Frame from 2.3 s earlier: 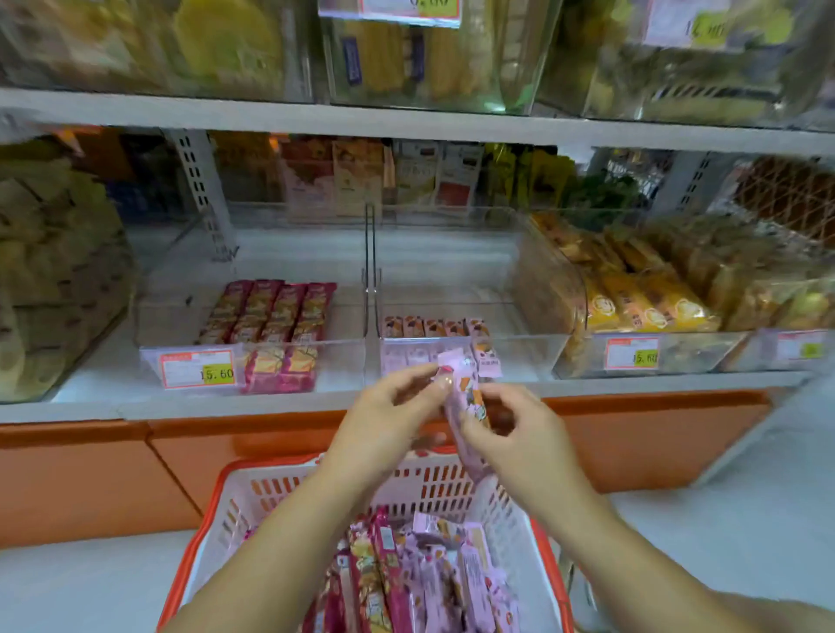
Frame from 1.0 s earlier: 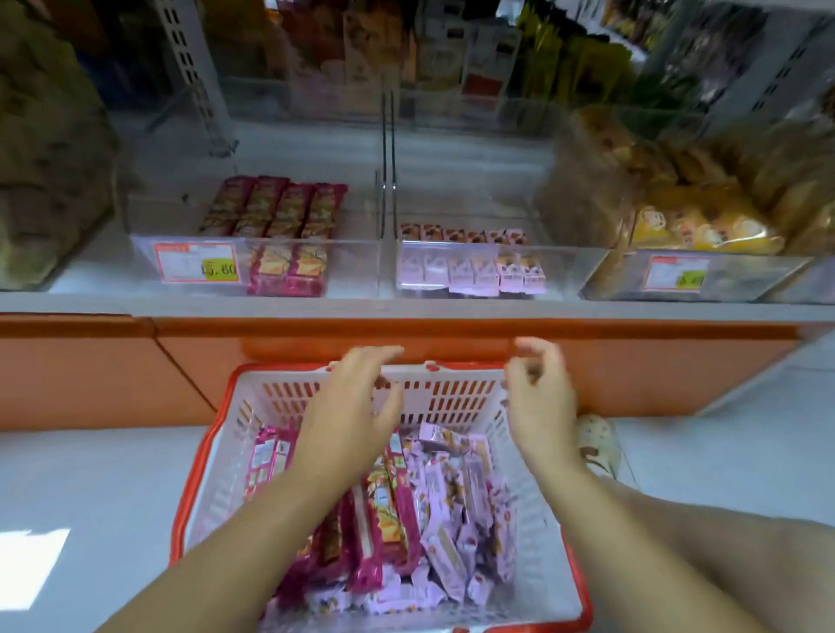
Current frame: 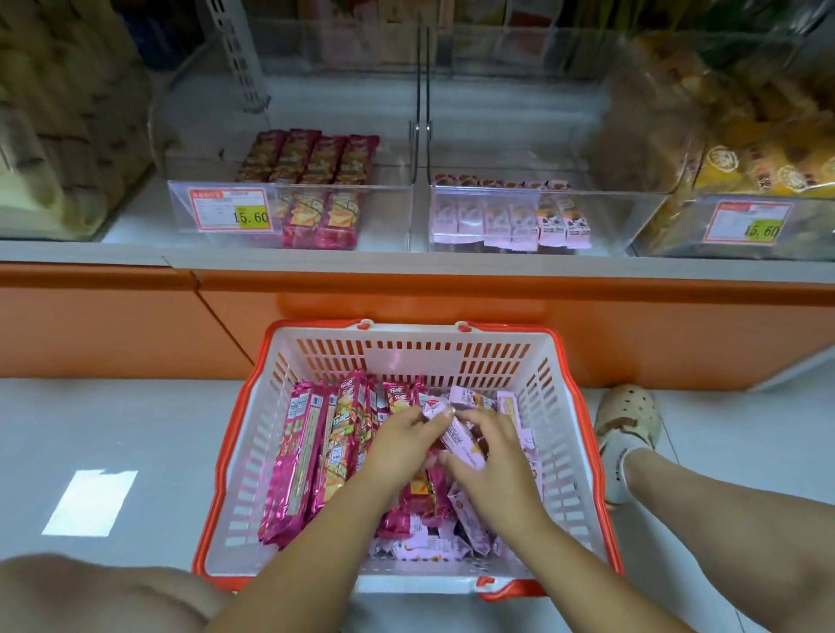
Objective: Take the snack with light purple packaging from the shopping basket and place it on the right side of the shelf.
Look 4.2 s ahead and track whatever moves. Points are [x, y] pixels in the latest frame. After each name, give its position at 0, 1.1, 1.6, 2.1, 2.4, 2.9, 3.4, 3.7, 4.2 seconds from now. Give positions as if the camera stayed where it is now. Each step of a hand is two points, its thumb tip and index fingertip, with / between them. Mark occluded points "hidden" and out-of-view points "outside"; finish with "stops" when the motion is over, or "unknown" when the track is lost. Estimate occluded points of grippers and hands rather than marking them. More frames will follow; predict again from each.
light purple snack bar: [454, 435] [597, 95] [593, 208] stops
light purple snack bar: hidden hidden hidden hidden hidden hidden [466, 415] [465, 413] [497, 313]
left hand: [449, 412]/[450, 421] [480, 106]/[472, 34] [441, 130]/[414, 52] [418, 158]/[411, 103] [445, 332]/[451, 297] [412, 477]/[415, 447] [450, 463]/[443, 440] [456, 463]/[451, 423] [493, 377]/[482, 342]
right hand: [444, 450]/[453, 410] [584, 95]/[589, 1] [583, 196]/[584, 182] [562, 108]/[563, 117] [519, 363]/[514, 372] [455, 513]/[470, 485] [481, 406]/[472, 374] [483, 403]/[476, 376] [496, 333]/[504, 286]

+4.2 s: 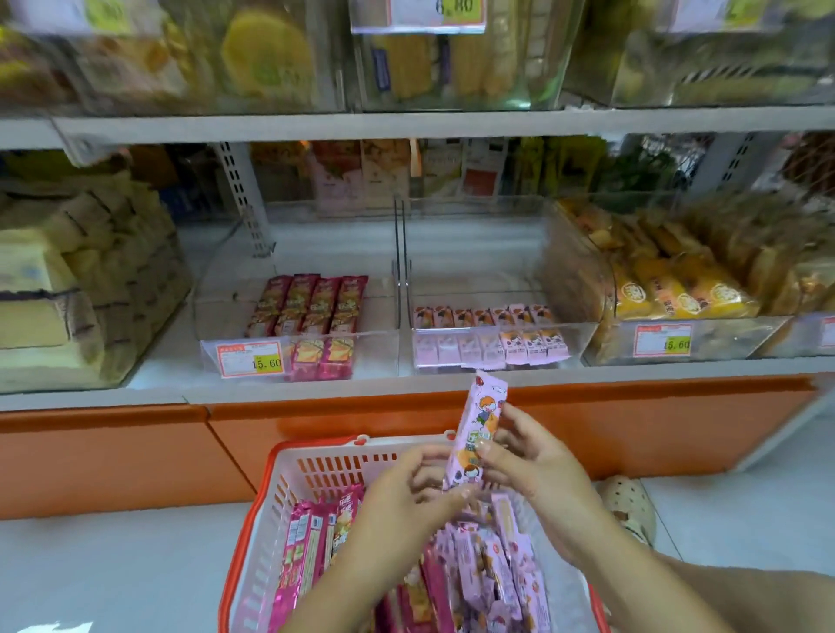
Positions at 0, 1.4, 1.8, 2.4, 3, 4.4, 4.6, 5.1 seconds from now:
light purple snack bar: [476, 431] [421, 287] stops
light purple snack bar: hidden hidden hidden [449, 540] [450, 560] [438, 289] stops
left hand: [476, 497]/[464, 464] [382, 376]/[379, 348] [416, 578]/[414, 540] [413, 552]/[412, 542] [427, 533]/[437, 532] [410, 279]/[398, 244] [412, 281]/[396, 248] [420, 493]/[423, 465]
right hand: [476, 454]/[478, 410] [475, 297]/[464, 281] [474, 541]/[472, 526] [458, 578]/[456, 536] [458, 617]/[470, 547] [428, 295]/[443, 295] [448, 273]/[454, 275] [492, 480]/[486, 460]

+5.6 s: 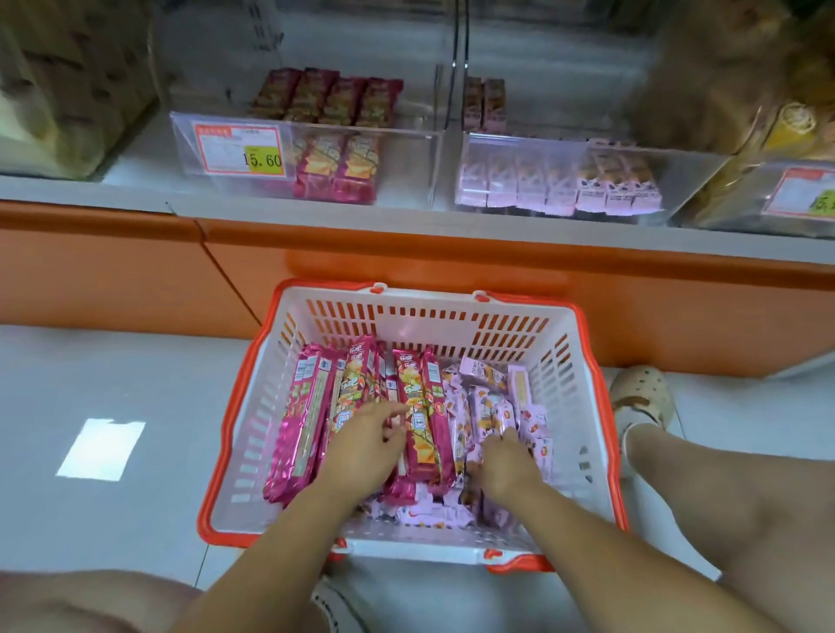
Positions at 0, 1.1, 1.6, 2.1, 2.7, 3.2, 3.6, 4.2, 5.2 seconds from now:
light purple snack bar: hidden [502, 393] [625, 119] [545, 75] [520, 107] stops
light purple snack bar: hidden hidden hidden hidden hidden hidden hidden [495, 414] outside
left hand: [403, 421]/[411, 398] [486, 445]/[494, 418] [501, 204]/[486, 141] [485, 28]/outside [487, 27]/outside [458, 325]/[459, 288] [426, 431]/[435, 403] [483, 447]/[480, 410] [482, 61]/outside
right hand: [474, 463]/[487, 450] [502, 385]/[499, 355] [603, 174]/[650, 103] [534, 67]/[550, 81] [542, 75]/[544, 75] [529, 313]/[520, 304] [482, 477]/[497, 461] [505, 368]/[509, 391] [653, 33]/outside

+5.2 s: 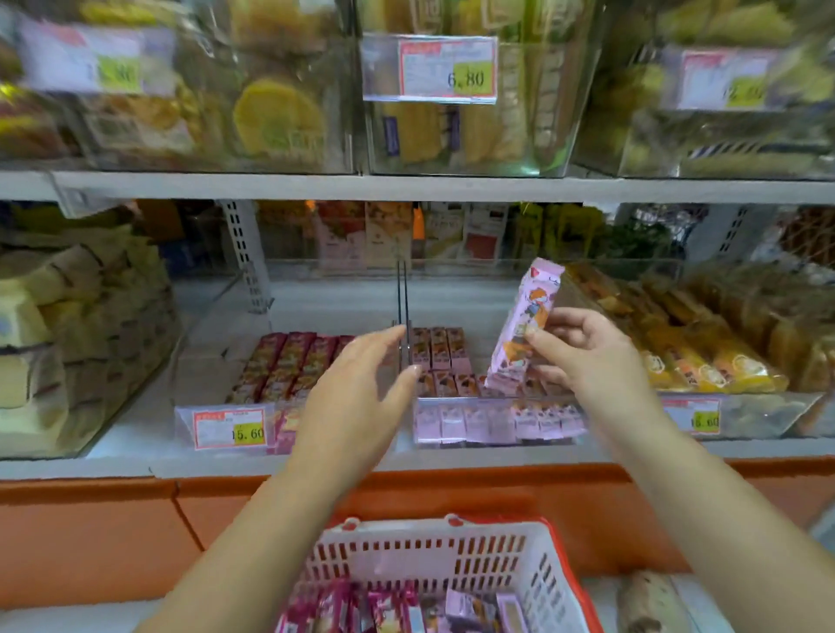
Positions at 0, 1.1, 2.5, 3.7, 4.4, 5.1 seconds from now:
light purple snack bar: [524, 326] [477, 347] stops
light purple snack bar: hidden hidden outside [503, 482] [508, 334] [494, 347]
left hand: [416, 368]/[407, 320] [405, 342]/[390, 302] outside/[419, 632] [477, 539]/[467, 491] [416, 332]/[408, 293] [400, 342]/[397, 311]
right hand: [525, 339]/[537, 321] [505, 318]/[495, 300] outside/[474, 600] [511, 506]/[512, 474] [507, 325]/[514, 331] [526, 303]/[514, 290]

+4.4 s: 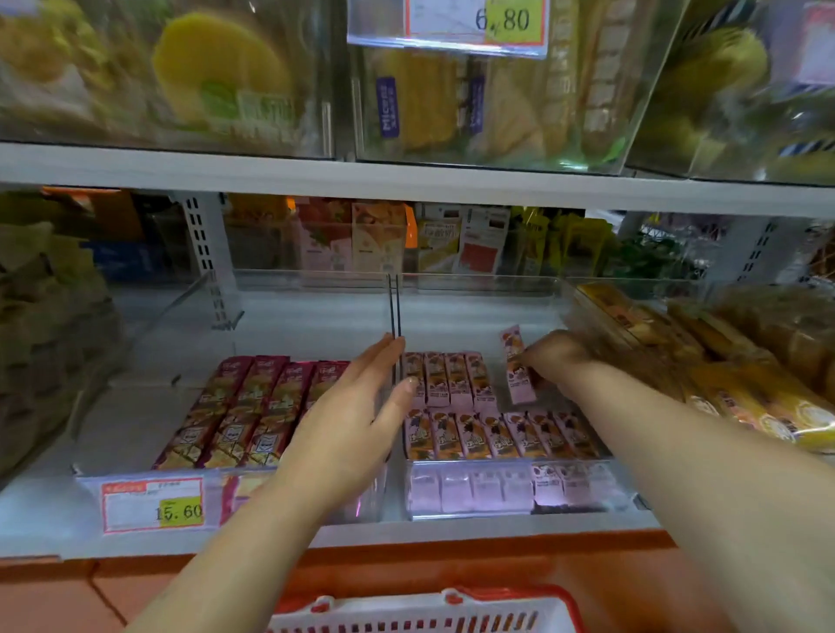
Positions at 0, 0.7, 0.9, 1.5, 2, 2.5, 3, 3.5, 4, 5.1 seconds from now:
light purple snack bar: [518, 365] [504, 385] stops
light purple snack bar: hidden hidden hidden hidden outside outside outside [584, 365] [522, 369] [524, 381]
left hand: [413, 374]/[403, 321] [393, 395]/[389, 350] outside/[438, 589] outside outside outside outside [429, 381]/[417, 326] [415, 379]/[400, 320] outside
right hand: [517, 354]/[524, 362] [559, 340]/[543, 323] [548, 534]/[531, 524] outside outside outside outside [581, 393]/[585, 352] [518, 357]/[530, 363] outside

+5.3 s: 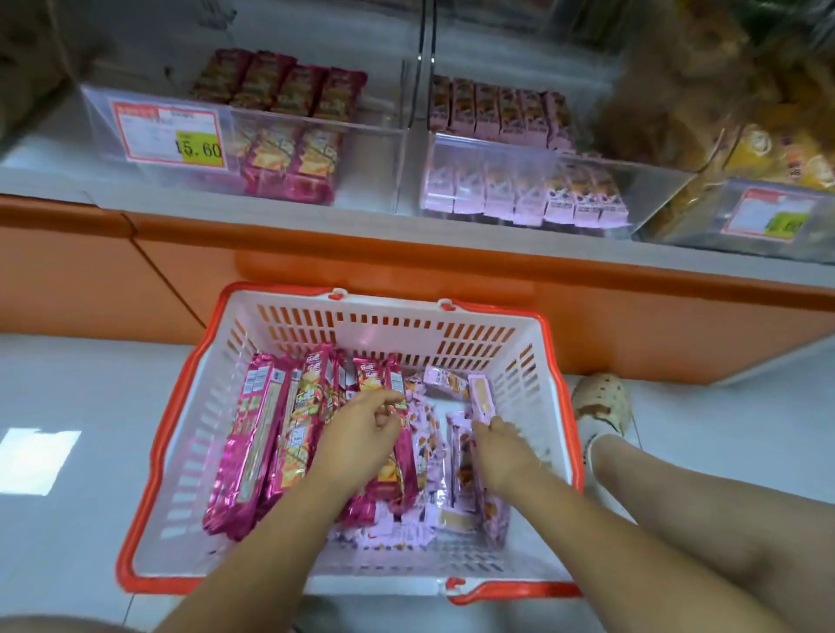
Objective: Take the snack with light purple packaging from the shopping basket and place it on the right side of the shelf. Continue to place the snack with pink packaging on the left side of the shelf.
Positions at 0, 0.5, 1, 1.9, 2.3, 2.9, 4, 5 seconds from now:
light purple snack bar: hidden [457, 409] [474, 408] [628, 9] [581, 103] [584, 115] [587, 125] [587, 125]
left hand: [395, 412]/[406, 392] [434, 440]/[435, 405] [455, 450]/[461, 416] [460, 21]/outside [447, 13]/outside [454, 16]/outside [345, 435]/[353, 409] [367, 464]/[356, 435]
right hand: [487, 453]/[478, 425] [467, 394]/[477, 389] [481, 365]/[477, 367] [627, 3]/outside [573, 90]/[590, 84] [597, 108]/[575, 106] [398, 454]/[411, 449] [398, 456]/[397, 461]

